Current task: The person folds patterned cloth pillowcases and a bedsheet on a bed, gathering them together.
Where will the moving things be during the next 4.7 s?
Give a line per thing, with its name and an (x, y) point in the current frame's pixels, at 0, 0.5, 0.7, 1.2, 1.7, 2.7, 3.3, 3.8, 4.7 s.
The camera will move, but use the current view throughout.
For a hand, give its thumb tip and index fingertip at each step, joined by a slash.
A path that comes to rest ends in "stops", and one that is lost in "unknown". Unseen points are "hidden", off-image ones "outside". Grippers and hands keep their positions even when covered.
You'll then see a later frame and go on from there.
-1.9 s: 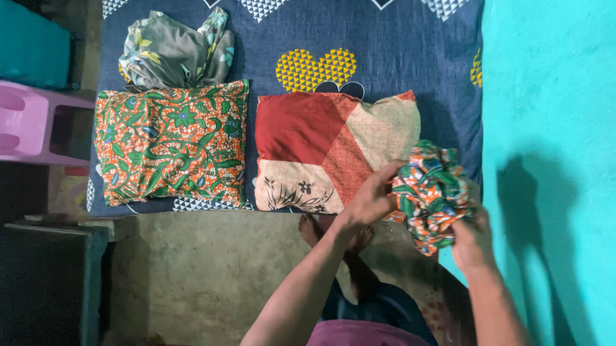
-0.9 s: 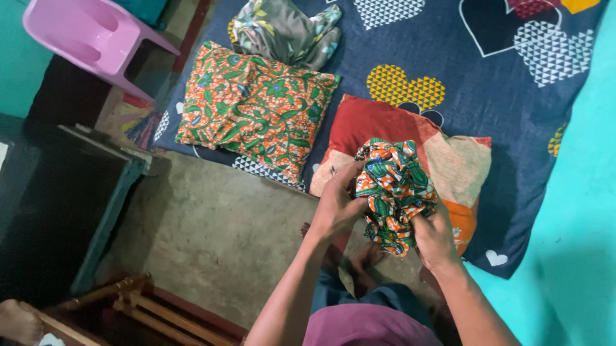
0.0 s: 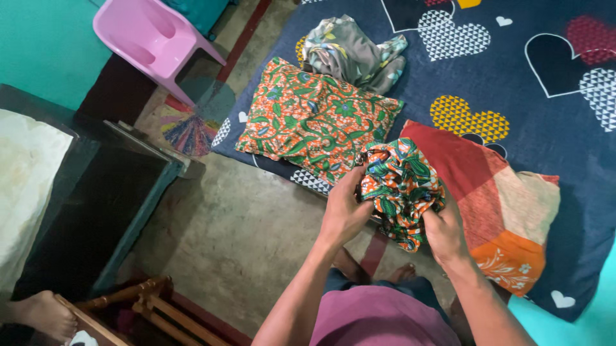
crumpled orange and green patterned pillowcase: (400, 189) (360, 149) (355, 131) (399, 84) (432, 52) (408, 67) stops
orange and green floral pillowcase with blue flap: (318, 123) (318, 123) (318, 123) (318, 123) (318, 123) (333, 150) (349, 144) (346, 143) (337, 122)
left hand: (371, 197)/(368, 165) (341, 153)/(338, 133) (338, 135)/(332, 113) (336, 109)/(334, 91) (303, 98)/(301, 84) (254, 112)/(245, 106) (264, 114)/(260, 111) (268, 115)/(267, 115) (287, 94)/(277, 84)
right hand: (418, 199)/(414, 180) (372, 160)/(370, 145) (366, 141)/(364, 126) (405, 88)/(411, 78) (433, 68)/(438, 53) (296, 79)/(295, 76) (288, 97)/(271, 94) (289, 93)/(287, 89) (319, 69)/(321, 65)

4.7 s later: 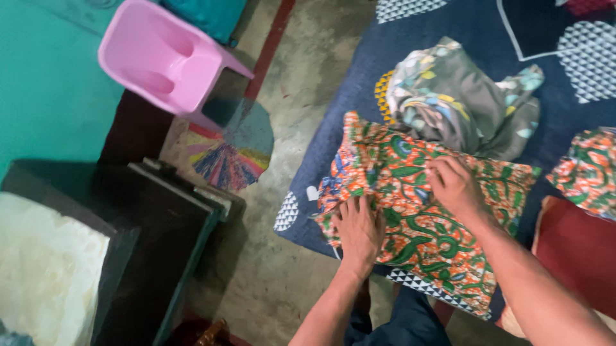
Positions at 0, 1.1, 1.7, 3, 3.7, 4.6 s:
crumpled orange and green patterned pillowcase: (589, 173) (517, 134) (411, 224) outside outside (21, 315)
orange and green floral pillowcase with blue flap: (428, 211) (358, 194) stops
left hand: (382, 213)/(365, 197) (437, 180)/(424, 163) (393, 245)/(381, 189) outside outside (35, 322)/(33, 326)
right hand: (428, 173)/(429, 167) (530, 158)/(537, 148) (431, 242)/(421, 203) outside (20, 320)/outside (42, 303)/(14, 287)

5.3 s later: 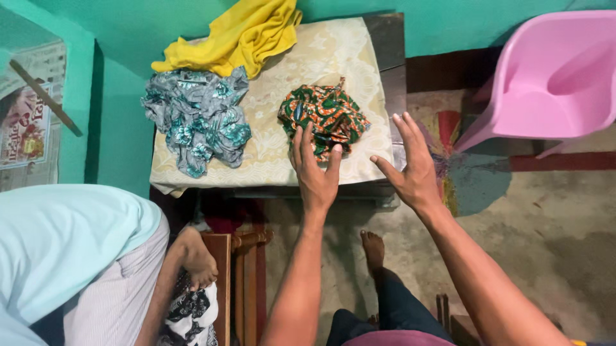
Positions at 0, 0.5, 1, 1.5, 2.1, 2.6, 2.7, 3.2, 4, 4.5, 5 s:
left hand: (338, 147)/(309, 125) (373, 211)/(348, 179) (430, 306)/(402, 262) outside/(559, 340) outside outside outside outside outside outside outside
right hand: (375, 159)/(400, 116) (436, 233)/(489, 192) (499, 340)/(581, 312) outside outside outside outside outside outside outside outside

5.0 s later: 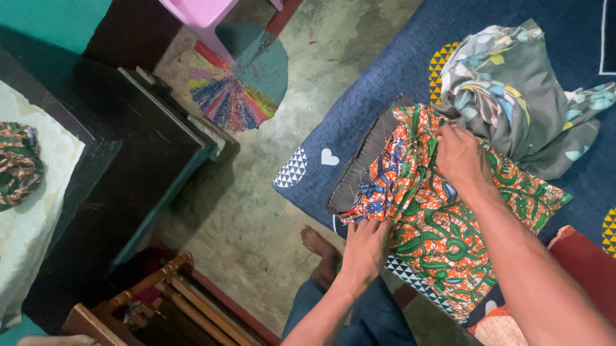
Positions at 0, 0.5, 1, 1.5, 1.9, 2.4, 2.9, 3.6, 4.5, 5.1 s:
orange and green floral pillowcase with blue flap: (457, 207) (458, 200) (447, 192) (452, 184) (462, 190) (457, 189) (460, 197) (457, 218) (446, 219) (448, 217)
red, orange and beige pillow with grey edge: (371, 154) (371, 154) (371, 154) (354, 165) (360, 170) (358, 171) (365, 149) (368, 158) (381, 156) (387, 150)
left hand: (390, 238)/(390, 222) (342, 216)/(337, 213) (335, 220)/(334, 216) (332, 207)/(330, 206) (333, 201)/(331, 202) (325, 188)/(325, 189) (351, 166)/(344, 157) (438, 138)/(438, 134) (414, 106)/(415, 101) (418, 118)/(414, 109)
right hand: (439, 138)/(438, 132) (357, 213)/(355, 202) (355, 235)/(350, 222) (357, 235)/(347, 226) (361, 231)/(355, 218) (379, 244)/(376, 234) (386, 191)/(381, 176) (450, 110)/(440, 108) (443, 122)/(435, 112) (442, 121)/(444, 119)

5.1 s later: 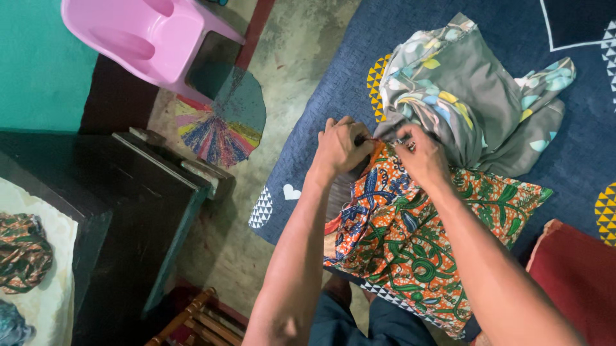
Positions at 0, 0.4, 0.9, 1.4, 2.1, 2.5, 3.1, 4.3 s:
orange and green floral pillowcase with blue flap: (428, 235) (427, 230) (440, 226) (447, 224) (440, 236) (440, 235) (443, 235) (432, 250)
red, orange and beige pillow with grey edge: (345, 187) (360, 176) (365, 178) (352, 177) (350, 185) (351, 177) (353, 172) (344, 182)
left hand: (370, 148)/(367, 139) (364, 134)/(359, 133) (354, 126)/(348, 124) (337, 182)/(318, 168) (326, 237)/(318, 222) (321, 233)/(319, 214) (320, 227)/(318, 224) (309, 231)/(306, 231)
right hand: (398, 144)/(402, 140) (419, 149)/(410, 144) (444, 155)/(436, 147) (359, 244)/(368, 223) (351, 265)/(343, 255) (349, 253)/(341, 246) (347, 265)/(339, 253) (341, 277)/(336, 275)

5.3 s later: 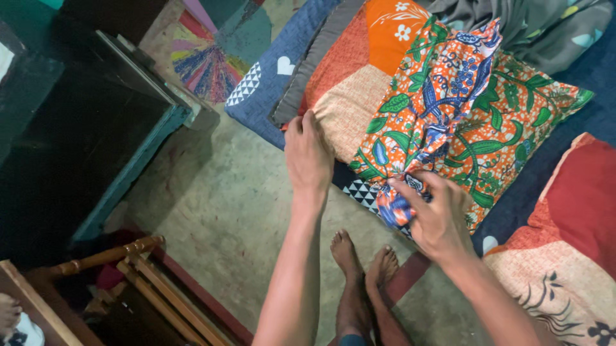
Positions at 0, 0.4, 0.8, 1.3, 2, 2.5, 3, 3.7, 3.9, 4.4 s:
orange and green floral pillowcase with blue flap: (462, 125) (484, 114) (500, 111) (509, 118) (490, 132) (495, 135) (504, 122) (490, 119) stops
red, orange and beige pillow with grey edge: (351, 82) (365, 75) (365, 75) (383, 74) (385, 88) (391, 85) (399, 71) (424, 8) (424, 8) (409, 35)
left hand: (320, 126)/(314, 115) (399, 178)/(379, 165) (435, 197)/(435, 195) (374, 125)/(369, 146) (356, 133)/(355, 150) (356, 134)/(356, 143) (361, 133)/(359, 137) (383, 107)/(370, 122) (439, 38)/(442, 25) (445, 26)/(448, 23)
right hand: (416, 210)/(393, 184) (430, 219)/(445, 212) (448, 212)/(459, 206) (448, 189)/(445, 181) (486, 236)/(479, 231) (494, 230)/(485, 218) (518, 75)/(525, 61) (499, 38)/(506, 34) (497, 40)/(500, 33) (499, 42)/(499, 37)

